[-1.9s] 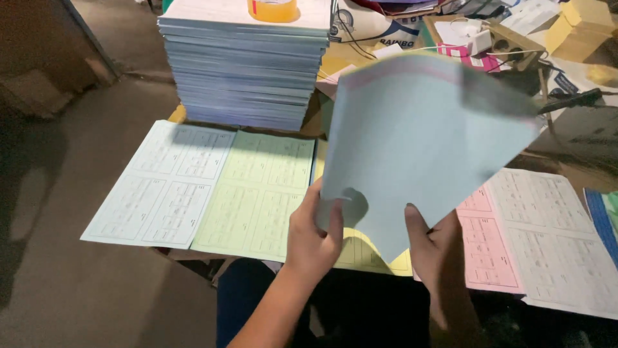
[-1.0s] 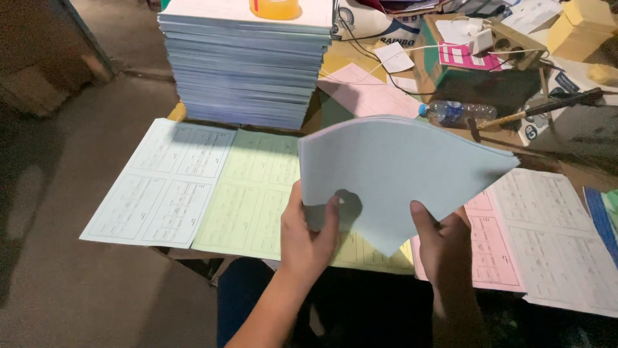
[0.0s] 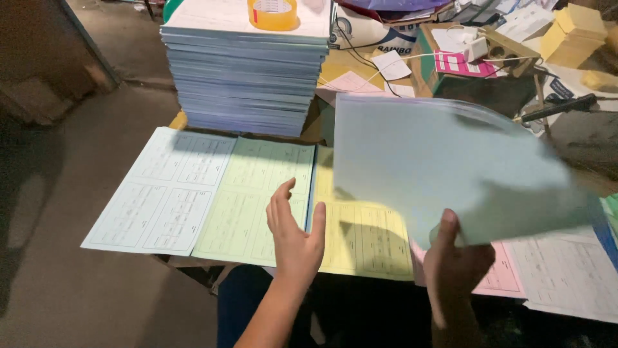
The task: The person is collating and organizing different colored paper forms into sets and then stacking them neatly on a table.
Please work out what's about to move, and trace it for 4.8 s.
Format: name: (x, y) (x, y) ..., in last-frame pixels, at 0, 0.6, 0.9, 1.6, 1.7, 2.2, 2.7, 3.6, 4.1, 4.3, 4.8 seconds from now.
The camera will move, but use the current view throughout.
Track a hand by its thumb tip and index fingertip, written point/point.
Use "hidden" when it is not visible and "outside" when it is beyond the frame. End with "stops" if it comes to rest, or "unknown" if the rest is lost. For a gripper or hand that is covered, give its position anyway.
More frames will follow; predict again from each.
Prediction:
bundle of collated paper forms: (454, 169) (351, 243) (370, 228) (393, 211) (394, 219) (368, 235) (317, 220) outside outside outside (259, 10)
dark green cover sheet: hidden (351, 236) (370, 225) (393, 214) (394, 222) (367, 235) (317, 220) outside outside outside (257, 4)
roll of yellowish tape: (273, 14) (273, 14) (273, 14) (273, 14) (273, 14) (273, 14) (273, 14) (268, 10) (261, 14) (247, 22) (194, 27)
left hand: (319, 205)/(298, 182) (299, 242)/(307, 221) (301, 231)/(302, 207) (294, 225)/(299, 204) (302, 231)/(296, 218) (279, 223)/(293, 211) (235, 207)/(242, 202) (270, 31)/(260, 16) (272, 15)/(260, 4) (254, 25)/(240, 17) (208, 51)/(185, 47)
right hand: (451, 213)/(451, 217) (407, 248)/(425, 210) (438, 233)/(440, 219) (440, 226)/(457, 208) (437, 226)/(454, 205) (452, 247)/(450, 224) (398, 234)/(408, 247) outside (305, 6)/outside (301, 9)/outside (319, 22)/(316, 16)

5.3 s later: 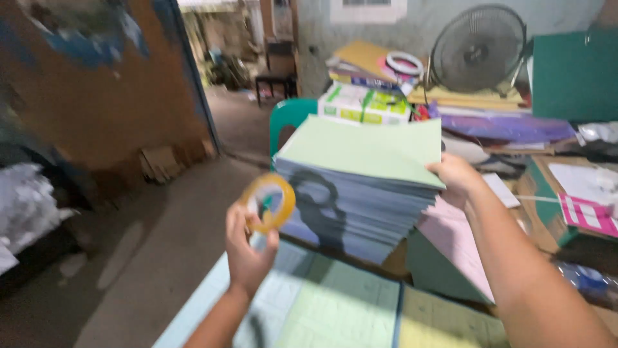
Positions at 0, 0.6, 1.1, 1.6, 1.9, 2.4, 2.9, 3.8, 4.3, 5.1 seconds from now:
dark green cover sheet: (365, 147) (361, 147) (359, 147) (361, 147) (362, 146) (359, 147) (354, 148) (354, 147) (377, 103) (401, 114)
roll of yellowish tape: (267, 202) (292, 262) (310, 289) (371, 229) (372, 222) (377, 224) (372, 228) (369, 232) (370, 236) (363, 152)
left hand: (271, 232)/(260, 228) (297, 292)/(286, 285) (318, 320)/(310, 299) (368, 255)/(359, 230) (369, 248)/(361, 223) (376, 244)/(365, 221) (375, 247)/(363, 223) (371, 251)/(360, 226) (374, 253)/(361, 226) (367, 164)/(359, 137)
right hand: (426, 172)/(421, 164) (425, 166)/(420, 163) (424, 164)/(424, 166) (421, 164)/(433, 162) (415, 165)/(429, 158) (422, 164)/(430, 159) (370, 185)/(383, 165) (379, 182)/(374, 171) (408, 160)/(411, 157) (414, 164)/(411, 161)

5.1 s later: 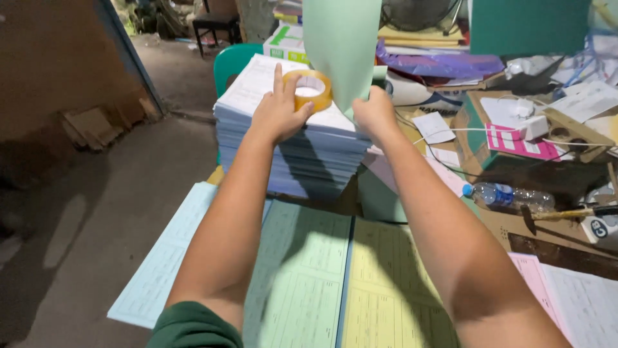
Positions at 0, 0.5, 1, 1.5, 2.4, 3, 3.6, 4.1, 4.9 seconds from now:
dark green cover sheet: (343, 48) (406, 172) outside outside (402, 318) stops
left hand: (311, 105)/(302, 76) (298, 128)/(285, 109) outside outside (354, 323)/(368, 335) (367, 334)/outside (368, 337)/(371, 342) (367, 338)/(371, 344) (367, 336)/(370, 338)
right hand: (359, 101)/(356, 99) (398, 262)/(392, 235) outside outside outside/(412, 342) stops

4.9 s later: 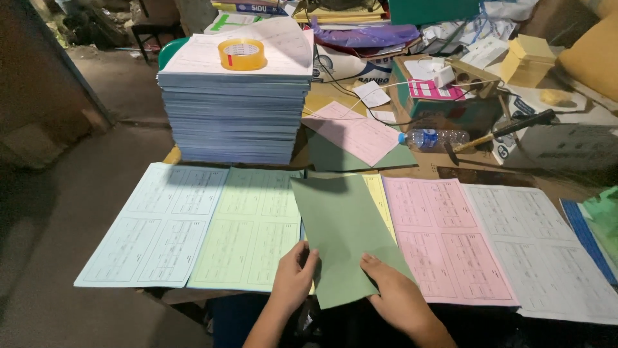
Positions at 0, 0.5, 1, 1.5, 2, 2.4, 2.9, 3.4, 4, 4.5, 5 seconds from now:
dark green cover sheet: (346, 235) (411, 196) outside (534, 237) (542, 235) (535, 236) (486, 204) (443, 229) (380, 185) (344, 223) (290, 176)
left hand: (317, 249)/(321, 255) (340, 248)/(332, 263) (545, 325)/(530, 301) (523, 313)/(517, 309) (520, 313)/(515, 311) (553, 303)/(550, 296) (434, 310)/(422, 286) (451, 298)/(443, 289) (331, 297)/(319, 289) (328, 280)/(328, 277) (224, 295)/(217, 285)
right hand: (378, 297)/(362, 259) (480, 249)/(470, 259) outside (599, 316)/(548, 279) (598, 311)/(554, 279) (572, 312)/(549, 281) (532, 265)/(528, 240) (455, 301)/(450, 273) (420, 227)/(415, 219) (347, 296)/(347, 265) (321, 202)/(323, 191)

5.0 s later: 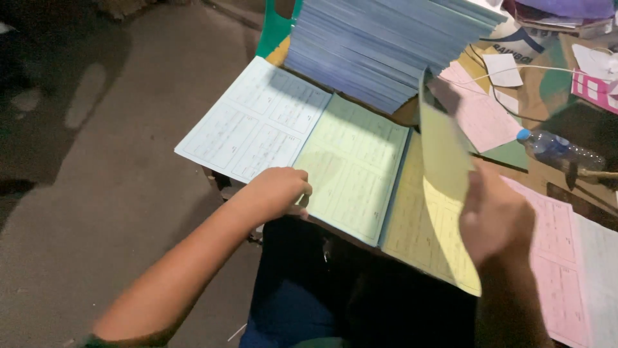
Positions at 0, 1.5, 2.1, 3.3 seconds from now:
dark green cover sheet: (439, 130) (348, 159) (354, 150) (357, 150)
left hand: (303, 218)/(298, 206) (296, 207)/(301, 211) (286, 181)/(286, 170) (303, 191)/(295, 176)
right hand: (474, 174)/(467, 161) (344, 224)/(336, 201) (352, 213)/(355, 200) (351, 206)/(356, 193)

